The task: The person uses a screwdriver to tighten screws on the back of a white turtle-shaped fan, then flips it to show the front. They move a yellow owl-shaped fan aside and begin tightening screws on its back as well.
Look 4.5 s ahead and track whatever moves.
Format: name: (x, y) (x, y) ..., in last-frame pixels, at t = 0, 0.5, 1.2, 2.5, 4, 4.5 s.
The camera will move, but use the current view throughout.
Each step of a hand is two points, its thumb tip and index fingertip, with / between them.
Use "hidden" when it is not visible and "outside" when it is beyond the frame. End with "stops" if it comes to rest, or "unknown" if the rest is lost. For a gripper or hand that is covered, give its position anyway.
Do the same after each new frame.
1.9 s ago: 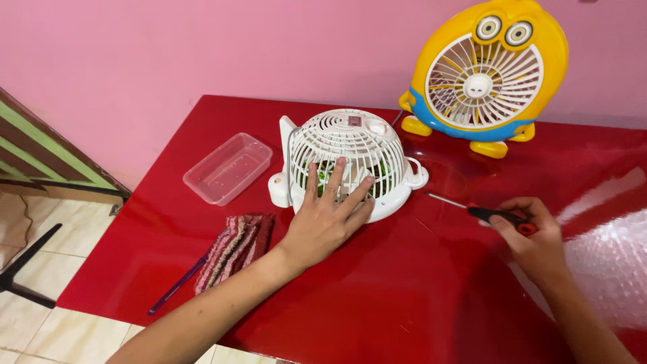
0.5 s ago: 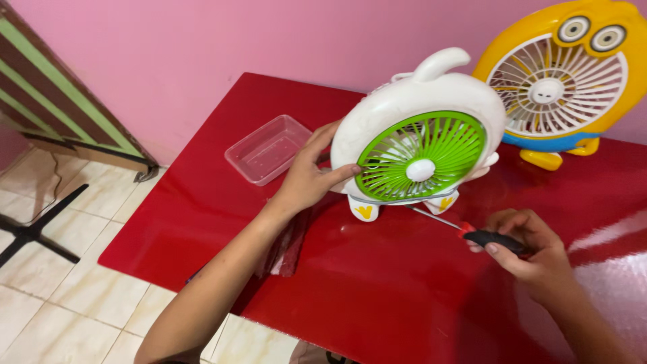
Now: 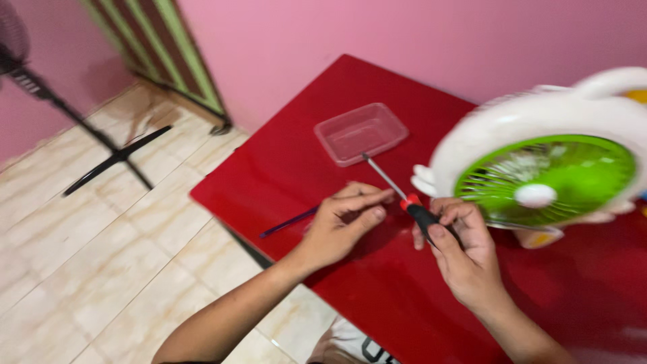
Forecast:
white fan with green grille: (541, 172) (541, 172) (541, 172) (579, 169) (506, 153) (538, 160)
red and black screwdriver: (416, 209) (299, 186) (284, 206) (308, 193) stops
left hand: (380, 213)/(390, 196) (298, 192)/(302, 181) (294, 213)/(287, 198) (509, 163)/(495, 83) (458, 132)/(465, 85) (468, 151)/(472, 105)
right hand: (435, 230)/(446, 223) (333, 227)/(330, 212) (345, 253)/(337, 235) (589, 259)/(583, 234) (552, 170)/(557, 148) outside/(638, 148)

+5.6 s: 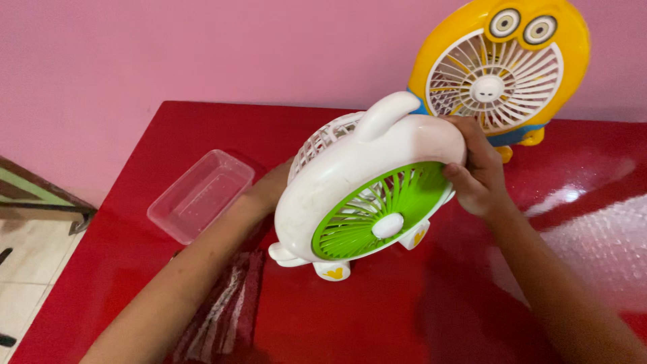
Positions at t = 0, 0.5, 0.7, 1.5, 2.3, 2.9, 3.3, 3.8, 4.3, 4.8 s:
white fan with green grille: (369, 192) (373, 184) (371, 184) (341, 162) (327, 137) stops
yellow cartoon fan with white grille: (495, 79) (495, 79) (495, 79) (495, 79) (495, 79) (495, 79) (495, 79) (510, 111) (522, 146) (453, 184)
left hand: (324, 185)/(328, 165) (286, 139)/(287, 125) (291, 140)/(294, 133) (271, 220)/(270, 195) (261, 197)/(232, 170) (458, 231)/(446, 190) (449, 167)/(406, 128) (450, 155)/(407, 120) (430, 184)/(413, 162) (347, 216)/(347, 212)
right hand: (444, 165)/(441, 121) (448, 158)/(449, 117) (444, 162)/(446, 120) (405, 140)/(413, 103) (432, 182)/(442, 144) (510, 210)/(530, 195) (541, 174)/(583, 151) (567, 163)/(566, 146) (588, 197)/(585, 178) (522, 226)/(517, 207)

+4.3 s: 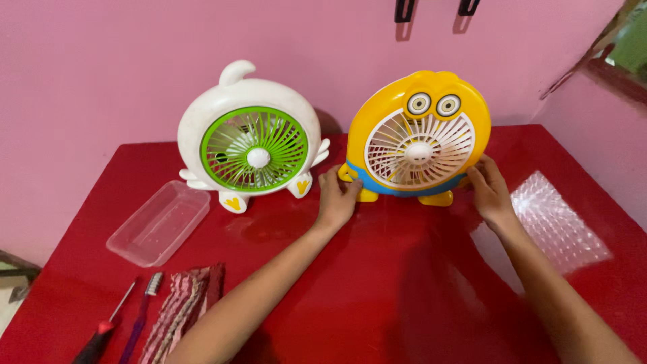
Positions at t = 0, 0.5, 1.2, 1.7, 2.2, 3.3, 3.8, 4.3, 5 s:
red and black screwdriver: (101, 334) (101, 334) (101, 334) (101, 334) (109, 321) (438, 209) (452, 195) (472, 204) (446, 216)
yellow cartoon fan with white grille: (419, 141) (365, 175) (350, 197) (318, 215) (318, 215) (350, 202) (358, 206) (389, 225) (355, 254)
left hand: (357, 182)/(341, 167) (290, 218)/(291, 215) (278, 235)/(272, 230) (211, 253)/(205, 248) (119, 325)/(121, 306) (365, 226)/(352, 178) (377, 200)/(354, 130) (387, 256)/(360, 194) (323, 296)/(299, 280)
right hand: (472, 170)/(468, 157) (426, 199)/(421, 187) (407, 226)/(407, 210) (387, 253)/(391, 243) (289, 305)/(279, 299) (432, 227)/(440, 198) (437, 194)/(432, 199) (465, 225)/(455, 216) (440, 217)/(431, 217)

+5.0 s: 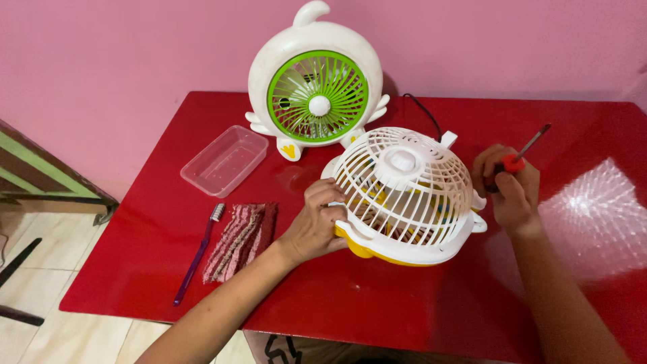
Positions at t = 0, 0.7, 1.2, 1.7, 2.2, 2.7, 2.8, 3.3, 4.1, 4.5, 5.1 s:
red and black screwdriver: (508, 167) (469, 157) (377, 195) (331, 196) (329, 200) (327, 211) (330, 212) (329, 207) (331, 210) stops
yellow cartoon fan with white grille: (402, 197) (392, 193) (366, 190) (365, 190) (366, 192) (365, 199) stops
left hand: (364, 235)/(345, 213) (335, 237)/(333, 221) (319, 238)/(321, 225) (316, 240)/(317, 231) (318, 240)/(320, 226) (332, 232)/(333, 212) (333, 233)/(332, 213) (332, 226)/(332, 199) stops
right hand: (500, 170)/(488, 171) (480, 174)/(495, 142) (390, 212)/(399, 157) (341, 215)/(333, 165) (329, 216)/(320, 180) (330, 224)/(315, 196) (334, 225)/(319, 200) (335, 216)/(317, 187) (328, 222)/(317, 199) (347, 213)/(317, 193) (343, 217)/(319, 197)

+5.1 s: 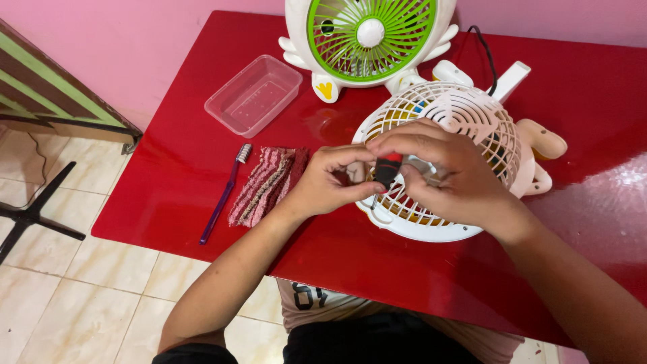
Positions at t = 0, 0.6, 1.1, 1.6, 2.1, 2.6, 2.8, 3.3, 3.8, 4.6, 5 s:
red and black screwdriver: (385, 171) (389, 175) (385, 170) (389, 172) (390, 177) (389, 180) (384, 177) (391, 179) (397, 179) (397, 173) (413, 169)
left hand: (380, 189)/(380, 158) (376, 190)/(384, 164) (382, 194)/(390, 161) (377, 192)/(383, 165) (380, 196)/(386, 169) (376, 199)/(385, 172) (387, 199)/(383, 171) (379, 198)/(382, 172) (385, 201)/(385, 180) (392, 206)/(386, 179) (390, 212)/(394, 194)
right hand: (399, 177)/(375, 151) (407, 181)/(382, 151) (397, 176)/(378, 148) (406, 180)/(383, 143) (405, 183)/(382, 149) (402, 193)/(379, 155) (392, 199)/(368, 162) (407, 187)/(379, 156) (414, 185)/(384, 156) (401, 189)/(385, 140) (416, 179)/(403, 127)

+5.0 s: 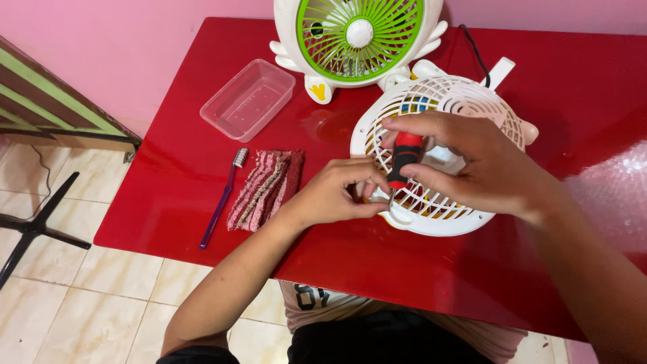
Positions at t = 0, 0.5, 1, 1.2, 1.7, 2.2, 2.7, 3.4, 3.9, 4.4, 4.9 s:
red and black screwdriver: (402, 167) (406, 165) (403, 170) (402, 167) (400, 163) (397, 160) (401, 158) (405, 159) (399, 163) (406, 161) (412, 157)
left hand: (385, 210)/(387, 192) (380, 210)/(386, 196) (386, 200)/(394, 176) (389, 192)/(393, 174) stops
right hand: (407, 177)/(390, 126) (410, 175)/(396, 123) (417, 178)/(397, 147) (414, 167)/(390, 137) (413, 164)/(389, 123) (409, 165)/(386, 122) (411, 164)/(389, 110) (416, 167)/(392, 117) (406, 180)/(385, 126) (412, 170)/(391, 117) (420, 166)/(404, 110)

